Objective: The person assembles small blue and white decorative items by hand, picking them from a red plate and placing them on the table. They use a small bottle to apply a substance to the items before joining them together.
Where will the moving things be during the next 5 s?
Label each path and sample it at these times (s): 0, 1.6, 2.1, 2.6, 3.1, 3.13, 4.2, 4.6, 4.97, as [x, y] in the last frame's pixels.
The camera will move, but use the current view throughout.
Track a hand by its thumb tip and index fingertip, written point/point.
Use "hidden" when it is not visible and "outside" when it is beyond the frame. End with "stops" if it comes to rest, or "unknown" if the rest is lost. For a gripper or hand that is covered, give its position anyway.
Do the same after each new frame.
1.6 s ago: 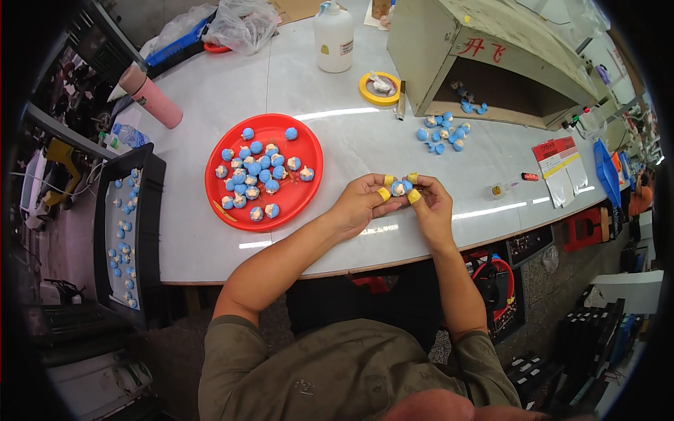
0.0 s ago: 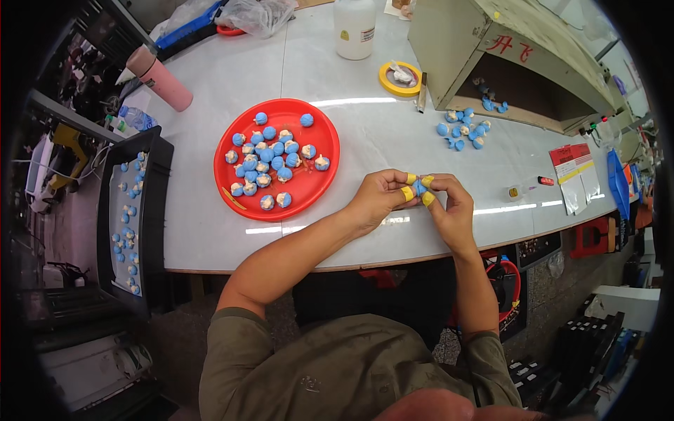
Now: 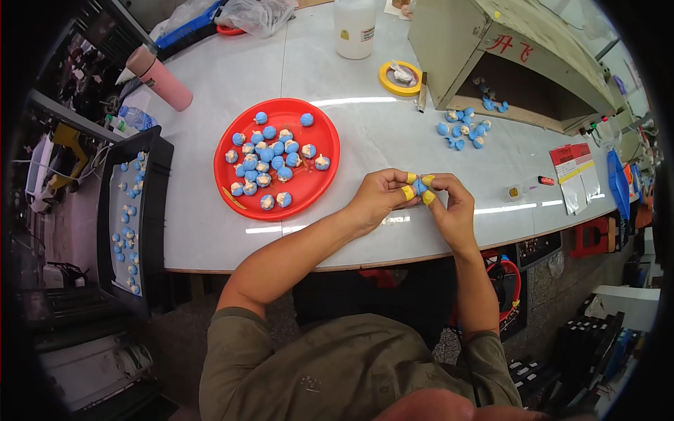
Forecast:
blue and white figurine head: [419, 187] [420, 186] [413, 184] [410, 189] [411, 190] [410, 189] [412, 186] [411, 183] [304, 122]
left hand: [414, 189]/[418, 182] [415, 186]/[420, 182] [408, 177]/[411, 181] [408, 179]/[409, 182] [409, 180]/[411, 183] [408, 180]/[410, 182] [405, 186]/[407, 182] [406, 185]/[405, 179] [305, 131]/[293, 114]
right hand: [426, 196]/[428, 183] [425, 192]/[428, 181] [418, 180]/[417, 183] [415, 177]/[422, 191] [417, 178]/[423, 193] [417, 177]/[423, 193] [419, 190]/[417, 185] [419, 186]/[416, 181] [458, 163]/[462, 151]

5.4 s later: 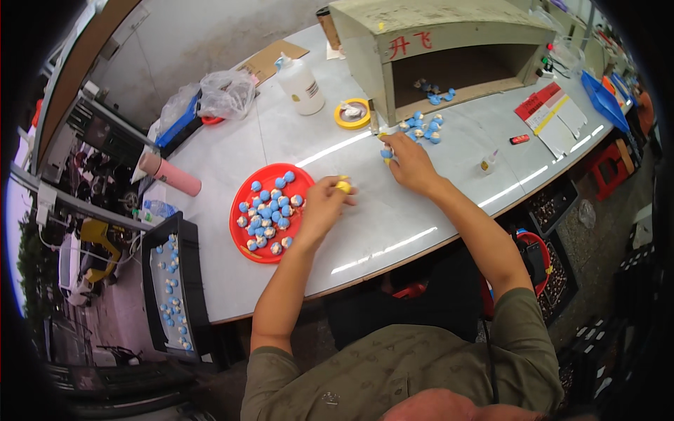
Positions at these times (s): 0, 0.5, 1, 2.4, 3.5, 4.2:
blue and white figurine head: [386, 155] [377, 199] [386, 211] [391, 213] [387, 210] [388, 207]
small clear glue bottle: [488, 163] [488, 163] [450, 181] [412, 222] [449, 196] [484, 169]
left hand: [348, 182]/[348, 180] [377, 198]/[380, 194] [382, 212]/[389, 206] [390, 216]/[394, 210] [386, 211]/[389, 205] [389, 211]/[390, 202]
right hand: [394, 161]/[385, 142] [467, 186]/[485, 167] [442, 188]/[448, 170] [405, 224]/[410, 214] [443, 198]/[448, 186] [475, 169]/[478, 158]

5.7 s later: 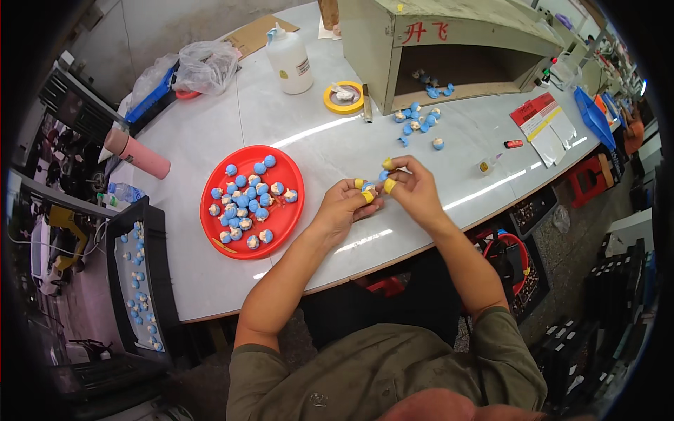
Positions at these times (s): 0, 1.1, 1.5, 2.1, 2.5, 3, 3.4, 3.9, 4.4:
left hand: [371, 192]/[369, 185] [373, 192]/[377, 184] [375, 194]/[377, 185] [375, 193]/[376, 186] [371, 192]/[374, 186] [350, 186]/[353, 186] [349, 187]/[353, 189] [353, 188]/[356, 189] [357, 190]/[361, 190]
right hand: [386, 186]/[386, 169] [389, 197]/[388, 180] [393, 196]/[388, 183] [392, 195]/[387, 184] [384, 194]/[383, 182] [364, 185]/[368, 189] [370, 188]/[373, 193] [374, 190]/[374, 192] [377, 187]/[377, 191]

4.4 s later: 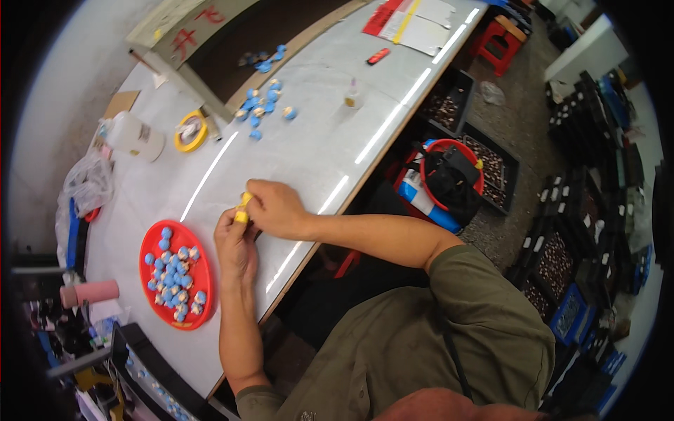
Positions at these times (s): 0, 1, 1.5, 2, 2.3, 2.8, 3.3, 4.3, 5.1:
blue and white figurine head: hidden [261, 199] [263, 201] [262, 201] [262, 201] [259, 199] [165, 257] [174, 260] [174, 260]
blue and white figurine head: [290, 113] [290, 113] [290, 113] [290, 113] [290, 113] [290, 113] [292, 111] [259, 206] [265, 205]
small clear glue bottle: [351, 98] [351, 98] [351, 98] [351, 98] [351, 98] [351, 98] [351, 98] [352, 95] [292, 183]
left hand: [240, 211]/[245, 207] [258, 203]/[259, 197] [261, 205]/[262, 202] [261, 205]/[261, 202] [261, 205]/[261, 202] [259, 205]/[258, 198] [173, 256]/[150, 249] [260, 208]/[260, 197] [265, 208]/[267, 199]
right hand: [253, 198]/[257, 199] [265, 195]/[260, 193] [269, 197]/[264, 198] [271, 197]/[264, 198] [271, 197]/[263, 197] [267, 198]/[259, 195] [298, 115]/[291, 97] [342, 102]/[353, 96] [283, 191]/[276, 176]

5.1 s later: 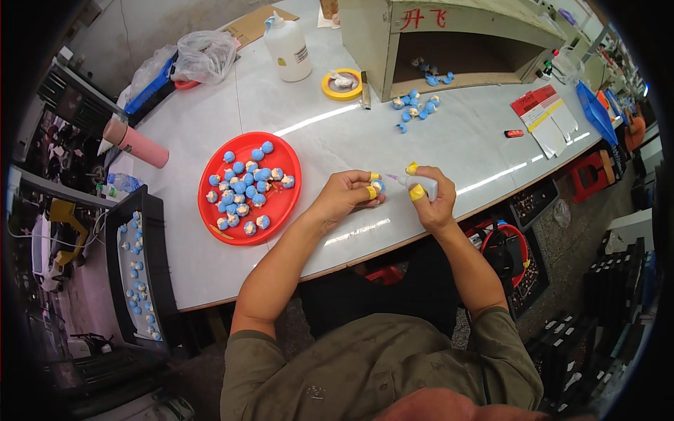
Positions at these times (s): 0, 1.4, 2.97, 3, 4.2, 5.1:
blue and white figurine head: [377, 186] [376, 188] [374, 182] [374, 183] [366, 171] [371, 173]
small clear glue bottle: [420, 185] [402, 203] [489, 152] [490, 151] [482, 150] [482, 150]
left hand: [377, 188]/[379, 182] [372, 188]/[376, 182] [372, 187]/[373, 175] [371, 187]/[373, 175] [367, 173]/[366, 165] [368, 175]/[373, 168]
right hand: [409, 186]/[413, 171] [393, 201]/[399, 192] [488, 149]/[497, 145] [491, 148]/[501, 145] [374, 178]/[376, 163] [378, 176]/[378, 164]

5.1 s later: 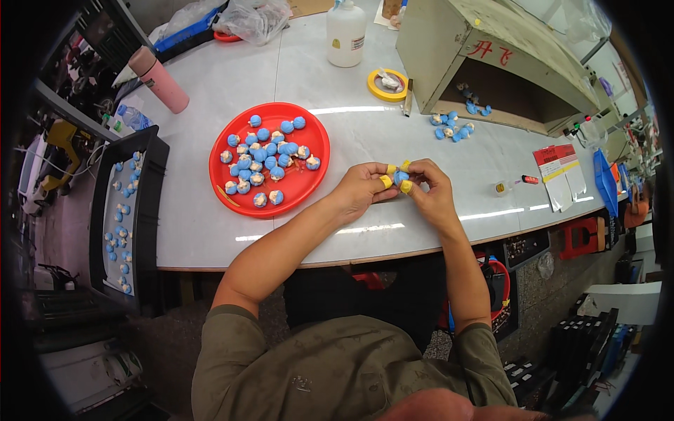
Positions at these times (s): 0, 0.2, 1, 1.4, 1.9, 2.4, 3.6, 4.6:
right hand: [402, 183]/[406, 171] [402, 183]/[406, 171] [407, 181]/[409, 171] [408, 182]/[410, 173] [408, 183]/[410, 174] [408, 183]/[410, 174] [399, 169]/[398, 178] [403, 173]/[407, 188]

